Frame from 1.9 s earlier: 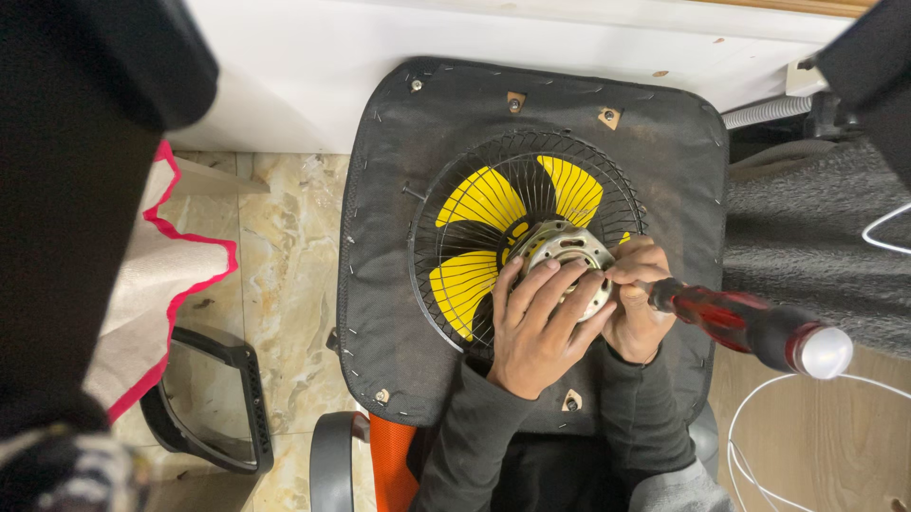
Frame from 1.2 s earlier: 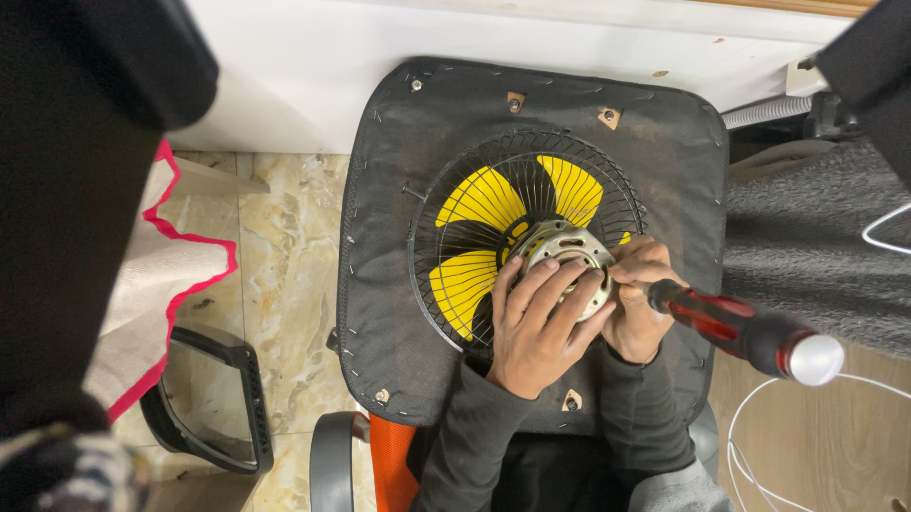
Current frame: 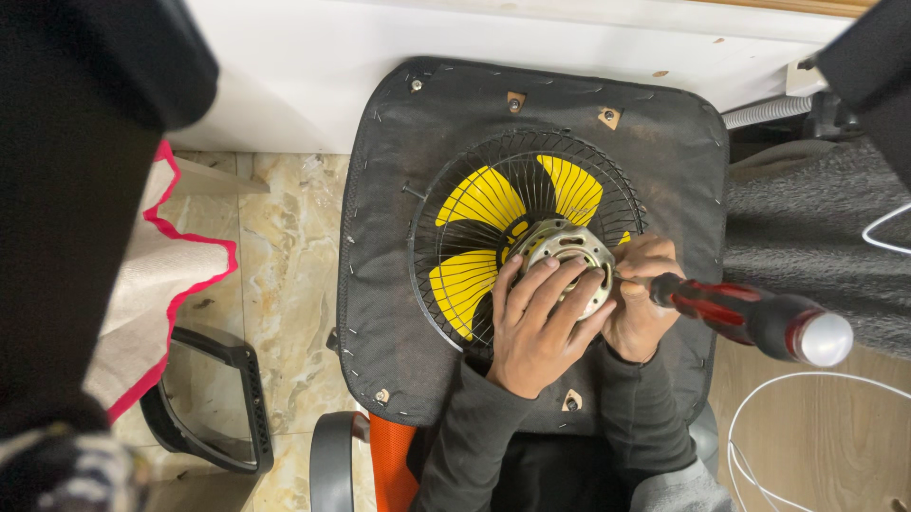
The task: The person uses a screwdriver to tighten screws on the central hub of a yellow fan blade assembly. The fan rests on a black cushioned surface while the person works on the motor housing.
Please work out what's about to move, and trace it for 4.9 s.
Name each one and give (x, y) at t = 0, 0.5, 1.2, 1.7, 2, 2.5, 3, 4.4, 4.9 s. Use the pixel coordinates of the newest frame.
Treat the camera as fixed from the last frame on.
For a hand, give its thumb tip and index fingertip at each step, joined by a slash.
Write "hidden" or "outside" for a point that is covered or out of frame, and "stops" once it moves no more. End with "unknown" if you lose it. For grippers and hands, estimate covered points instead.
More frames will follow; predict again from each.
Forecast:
red and black screwdriver: (726, 310) (729, 311) (723, 313) (730, 307) (732, 307) (726, 329) (725, 313) (730, 308) (726, 318)

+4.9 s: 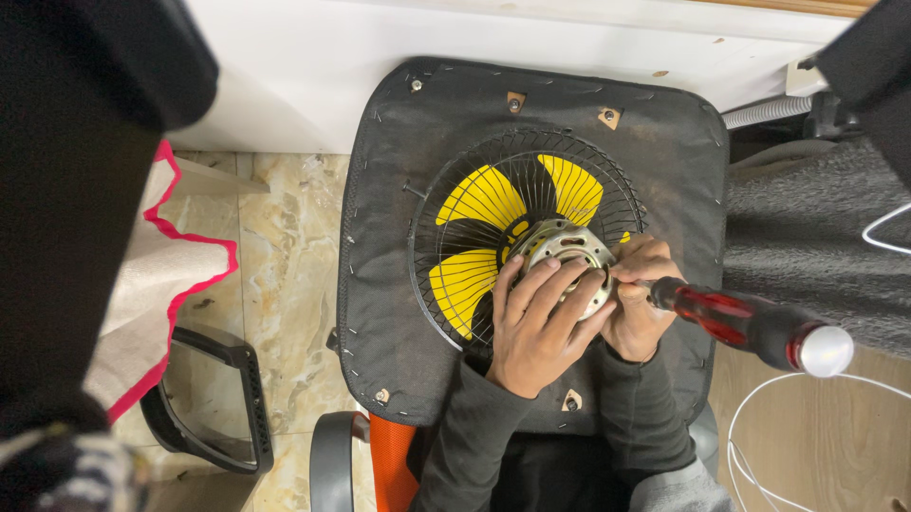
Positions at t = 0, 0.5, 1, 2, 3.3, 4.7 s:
red and black screwdriver: (726, 317) (728, 314) (724, 320) (723, 330) (751, 185) (700, 168)
left hand: (608, 305)/(596, 280) (607, 305)/(596, 279) (607, 306)/(596, 278) (607, 303)/(595, 280) (546, 313)/(498, 260) (485, 266)/(458, 218)
right hand: (626, 294)/(621, 278) (627, 293)/(620, 277) (624, 298)/(620, 279) (620, 299)/(614, 280) (673, 246)/(658, 253) (693, 217)/(671, 236)

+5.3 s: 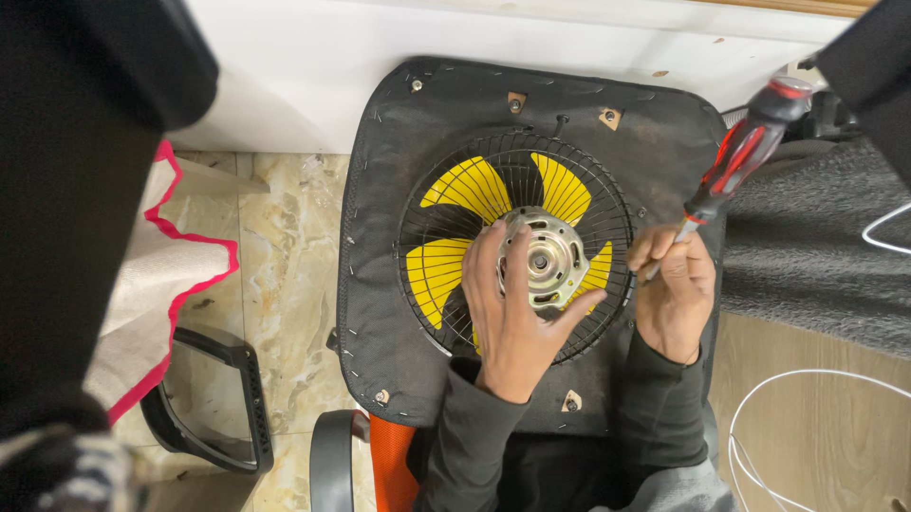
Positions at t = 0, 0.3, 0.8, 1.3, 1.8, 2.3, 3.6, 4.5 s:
red and black screwdriver: (725, 176) (741, 211) (759, 226) (752, 263) (717, 281) (699, 269) (701, 277) (696, 290)
left hand: (596, 295)/(523, 231) (563, 290)/(534, 229) (565, 297)/(554, 227) (595, 303)/(561, 240) (613, 263)/(611, 244) (608, 261)/(604, 243) (614, 262)/(604, 258) (605, 261)/(599, 258)
right hand: (678, 249)/(659, 257) (641, 250)/(635, 247) (642, 250)/(637, 247) (623, 258)/(623, 260) (616, 272)/(615, 258) (614, 269)/(613, 261) (618, 272)/(607, 262) (615, 278)/(609, 267)

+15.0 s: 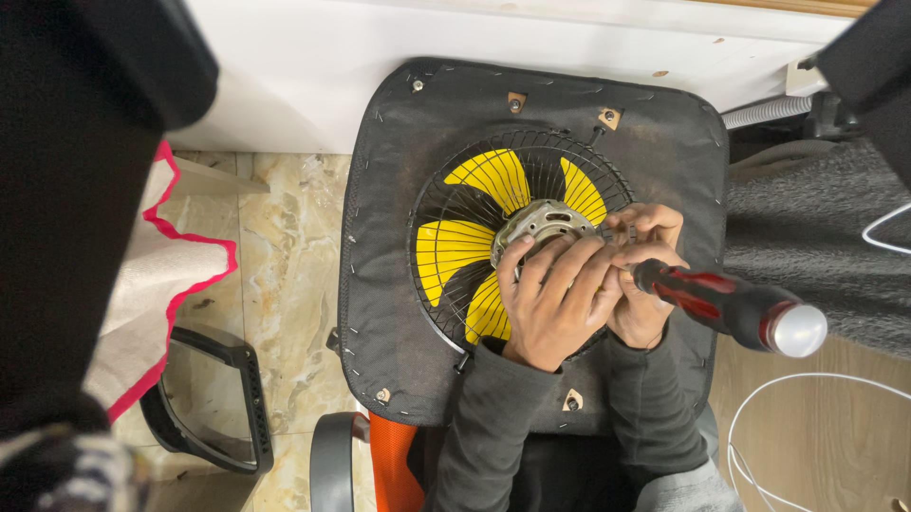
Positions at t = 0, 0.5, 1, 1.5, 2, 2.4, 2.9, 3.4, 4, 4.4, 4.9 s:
red and black screwdriver: (699, 294) (695, 291) (707, 301) (704, 311) (700, 304) (701, 302) (696, 291) (697, 300) (699, 307) (708, 314) (695, 297)

